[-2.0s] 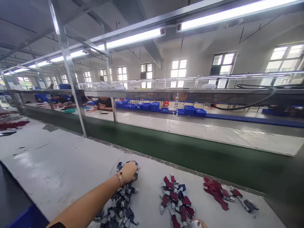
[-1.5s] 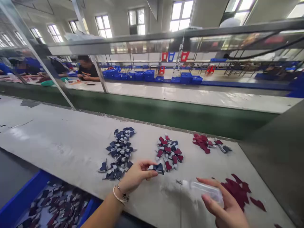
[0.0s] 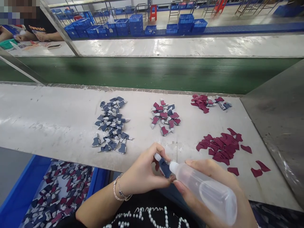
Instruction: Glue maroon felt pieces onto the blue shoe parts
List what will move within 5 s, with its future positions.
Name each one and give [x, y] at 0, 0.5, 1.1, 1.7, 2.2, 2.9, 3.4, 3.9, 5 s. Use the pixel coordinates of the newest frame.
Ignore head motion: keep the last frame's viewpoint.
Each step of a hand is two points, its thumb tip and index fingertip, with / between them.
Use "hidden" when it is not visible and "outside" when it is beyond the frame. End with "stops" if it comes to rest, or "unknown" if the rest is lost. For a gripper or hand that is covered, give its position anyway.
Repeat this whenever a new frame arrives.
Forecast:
clear plastic glue bottle: [205, 191] [204, 194] [208, 202] [212, 211] [210, 210] [218, 202] [216, 199] [226, 199] [185, 143]
blue and grey shoe part: [164, 166] [164, 167] [166, 168] [164, 167] [163, 165] [164, 169] [164, 168] [162, 165] [166, 158]
left hand: [175, 182]/[165, 161] [173, 181]/[167, 162] [170, 183]/[168, 163] [172, 178]/[165, 160] [169, 174]/[164, 159] [172, 181]/[165, 162] [172, 180]/[164, 161] [170, 179]/[162, 161] [170, 163]/[164, 156]
right hand: [175, 178]/[182, 176] [176, 180]/[185, 186] [176, 188]/[189, 199] [180, 195]/[195, 205] [182, 189]/[200, 203] [185, 187]/[193, 183] [182, 185]/[190, 177] [189, 186]/[196, 174] [211, 166]/[208, 159]

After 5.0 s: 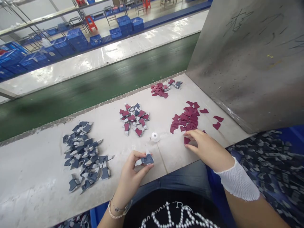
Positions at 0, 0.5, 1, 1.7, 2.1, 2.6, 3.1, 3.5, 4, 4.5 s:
blue and grey shoe part: [147, 160] [146, 162] [146, 161] [147, 163] [148, 162] [146, 168] [146, 174] [146, 172] [150, 170] [150, 180]
maroon felt piece: [187, 141] [174, 154] [155, 164] [150, 163] [151, 162] [150, 165] [149, 177] [147, 179] hidden hidden
left hand: [151, 162]/[144, 158] [153, 165]/[144, 162] [150, 164]/[142, 162] [151, 169]/[146, 163] [154, 170]/[146, 160] [152, 172]/[146, 167] [152, 184]/[146, 176] [150, 182]/[145, 175] [152, 175]/[150, 171] [158, 184]/[158, 180]
right hand: [185, 143]/[182, 137] [171, 155]/[168, 157] [157, 160]/[157, 160] [151, 161]/[156, 161] [151, 158]/[155, 160] [150, 161]/[151, 154] [150, 172]/[149, 173] [148, 170]/[148, 176] [156, 171]/[154, 178] [159, 181]/[158, 187]

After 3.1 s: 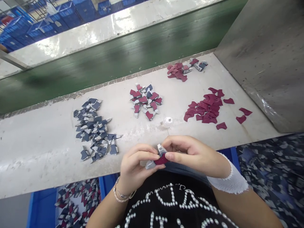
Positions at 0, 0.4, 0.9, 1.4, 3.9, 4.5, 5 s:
clear plastic glue bottle: [168, 121] [168, 121] [168, 121] [168, 121] [168, 124] [181, 135] [196, 137]
blue and grey shoe part: [157, 156] [157, 155] [161, 153] [160, 162] hidden hidden hidden
blue and grey shoe part: hidden hidden hidden hidden hidden [136, 138] [146, 139]
left hand: [163, 166]/[158, 158] [161, 164]/[157, 158] [163, 159]/[161, 154] [168, 168]/[169, 164] [104, 121]/[105, 122] [136, 126]/[140, 133] [153, 141]/[147, 127]
right hand: [164, 155]/[161, 156] [161, 153]/[160, 158] [168, 155]/[165, 161] [170, 165]/[168, 170] [173, 130]/[174, 118] [178, 140]/[173, 130] [191, 146]/[182, 139]

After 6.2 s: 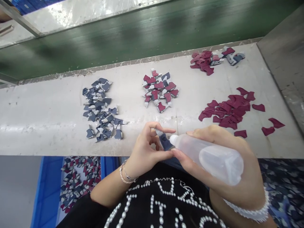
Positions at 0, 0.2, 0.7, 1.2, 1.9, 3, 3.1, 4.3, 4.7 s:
clear plastic glue bottle: [209, 158] [205, 159] [209, 157] [208, 160] [213, 166] [216, 168] [216, 170] [226, 161] [221, 161]
right hand: [172, 150]/[187, 149] [172, 151]/[187, 150] [173, 149]/[184, 144] [171, 154]/[185, 151] [173, 159]/[189, 155] [174, 160]/[190, 155] [174, 161]/[192, 157] [184, 153]/[202, 151] [179, 154]/[195, 150]

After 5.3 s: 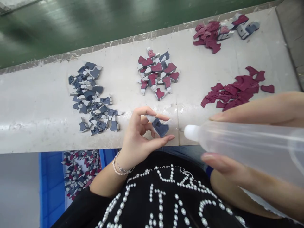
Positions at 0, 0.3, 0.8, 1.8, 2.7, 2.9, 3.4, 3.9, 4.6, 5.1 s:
clear plastic glue bottle: [249, 152] [205, 111] [184, 115] stops
blue and grey shoe part: [161, 127] [143, 120] [149, 119] [162, 138] [164, 139] [165, 139] [165, 146] [166, 143] [164, 147] [164, 147]
maroon felt piece: hidden hidden hidden [223, 89] [169, 143] [169, 141] [170, 148] [168, 147] hidden hidden
left hand: [174, 140]/[157, 115] [158, 127]/[142, 117] [155, 123]/[149, 116] [169, 144]/[158, 137] [172, 146]/[166, 140] [172, 147]/[166, 141] [171, 154]/[166, 148] [170, 153]/[164, 149] [171, 153]/[167, 150] [172, 153]/[164, 153]
right hand: [202, 140]/[213, 122] [198, 123]/[200, 108] [208, 108]/[200, 98] [229, 92]/[217, 87] [173, 140]/[176, 145] [172, 141]/[177, 143] [174, 143]/[169, 142] [173, 144]/[166, 145] [174, 149]/[164, 151] [173, 151]/[164, 153]

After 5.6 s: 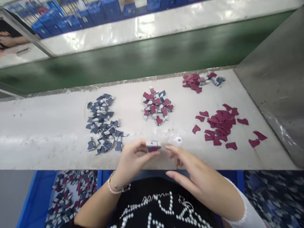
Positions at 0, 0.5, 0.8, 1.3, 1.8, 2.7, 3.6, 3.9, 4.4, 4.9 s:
clear plastic glue bottle: [177, 140] [175, 139] [180, 137] [221, 150] [200, 161] [195, 177] [192, 186] [193, 185] [188, 189] [189, 187]
blue and grey shoe part: hidden hidden [114, 122] [125, 125] [146, 142] [158, 156] [158, 158] [159, 157] stops
left hand: [159, 151]/[155, 148] [130, 107]/[127, 111] [117, 124]/[118, 118] [131, 127]/[133, 119] [151, 148]/[148, 138] [169, 167]/[160, 142] [169, 167]/[162, 148] [169, 167]/[163, 149] [165, 167]/[161, 147] [167, 168]/[162, 146]
right hand: [171, 167]/[167, 157] [168, 142]/[167, 133] [178, 139]/[177, 129] [215, 158]/[199, 143] [189, 169]/[184, 152] [172, 172]/[185, 169] [168, 180]/[175, 174] [169, 177]/[178, 175] [158, 176]/[164, 162] [168, 183]/[185, 186]

